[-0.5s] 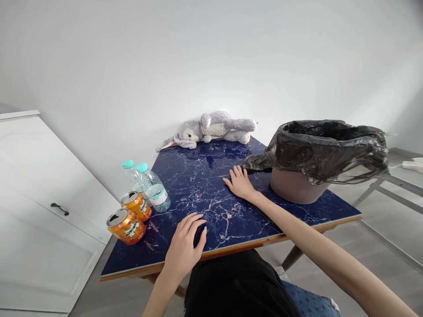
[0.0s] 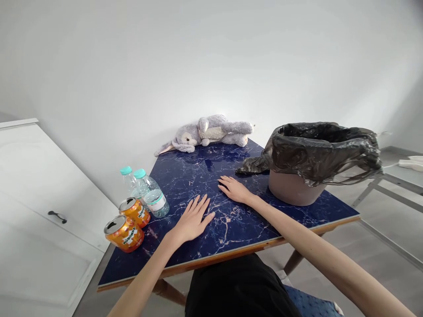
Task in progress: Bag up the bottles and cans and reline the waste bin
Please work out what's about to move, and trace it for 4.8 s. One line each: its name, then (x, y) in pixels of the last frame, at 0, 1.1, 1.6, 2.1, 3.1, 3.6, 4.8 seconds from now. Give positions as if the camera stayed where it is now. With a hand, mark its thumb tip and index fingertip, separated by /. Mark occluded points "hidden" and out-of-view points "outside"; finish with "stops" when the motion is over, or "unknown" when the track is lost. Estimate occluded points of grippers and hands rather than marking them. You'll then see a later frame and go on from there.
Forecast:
mauve plastic waste bin: (300, 174) (300, 174) (300, 174) (300, 174) (300, 174) (292, 174) (225, 186)
black bin liner bag: (323, 154) (323, 154) (323, 154) (323, 154) (323, 154) (310, 154) (231, 168)
left hand: (213, 216)/(212, 198) (207, 197)/(208, 188) (207, 197)/(207, 188) (206, 198)/(206, 188) (204, 198)/(204, 188) (204, 197)/(204, 188) (188, 186)/(193, 181)
right hand: (219, 187)/(217, 181) (218, 188)/(216, 182) (217, 189)/(215, 182) (227, 209)/(222, 195) (324, 189)/(323, 186) (323, 183)/(308, 177) (246, 193)/(243, 191)

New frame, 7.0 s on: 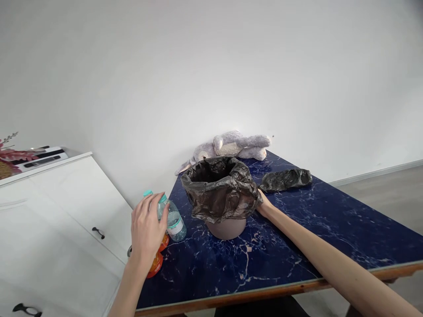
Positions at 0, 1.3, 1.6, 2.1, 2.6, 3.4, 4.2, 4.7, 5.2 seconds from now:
clear bottle with teal cap: (174, 221) (174, 221) (162, 213) (144, 161) (206, 184) stops
orange soda can: (163, 240) (163, 240) (163, 240) (163, 240) (163, 240) (157, 209) (199, 179) stops
orange soda can: (153, 264) (153, 264) (153, 264) (153, 264) (153, 264) (153, 264) (153, 264) (143, 238) (203, 170)
left hand: (168, 205)/(166, 195) (167, 166)/(168, 159) (156, 189)/(152, 185) (133, 161)/(119, 146) (190, 172)/(191, 158) (157, 206)/(150, 196) (169, 201)/(159, 189) (147, 236)/(141, 217) (180, 167)/(165, 146)

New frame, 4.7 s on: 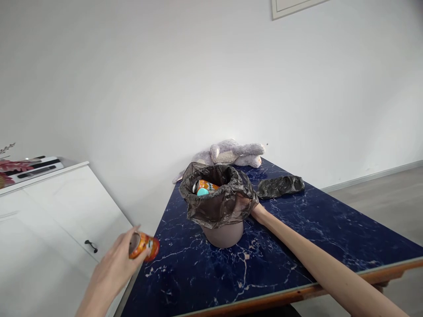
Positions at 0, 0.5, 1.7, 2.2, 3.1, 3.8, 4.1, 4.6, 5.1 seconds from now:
orange soda can: (144, 247) (202, 180) (214, 182) stops
left hand: (146, 246)/(140, 227) (180, 177)/(166, 157) (179, 224)/(175, 218) stops

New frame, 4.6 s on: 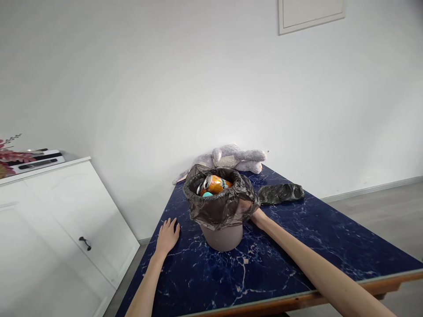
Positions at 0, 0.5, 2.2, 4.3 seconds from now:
black bin liner bag: (220, 203) (220, 203) (220, 201) (219, 186)
left hand: (178, 225)/(175, 219) (178, 225)/(176, 219) (183, 191)/(200, 197) (187, 180)/(190, 176)

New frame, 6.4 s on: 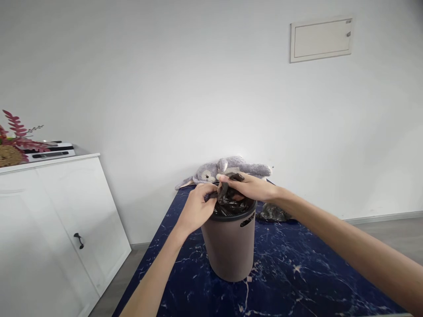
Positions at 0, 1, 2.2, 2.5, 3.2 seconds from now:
black bin liner bag: (230, 200) (226, 202) (224, 202) (225, 203) (220, 197)
left hand: (215, 196)/(222, 200) (223, 176)/(224, 192) (202, 180)/(198, 189) (201, 177)/(199, 187) (181, 204)/(184, 210)
right hand: (216, 178)/(222, 195) (240, 184)/(233, 188) (244, 202)/(239, 199) (236, 198)/(231, 195) (225, 181)/(225, 183)

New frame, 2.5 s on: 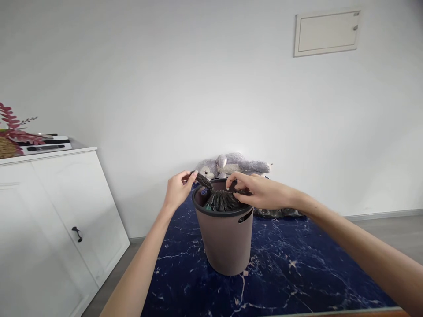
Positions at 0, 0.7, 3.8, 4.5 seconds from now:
black bin liner bag: (222, 199) (217, 193) hidden (317, 230)
left hand: (199, 172)/(196, 182) (178, 199)/(182, 205) (190, 220)/(190, 225) (190, 222)/(190, 226)
right hand: (233, 194)/(228, 190) (223, 177)/(223, 178) unknown

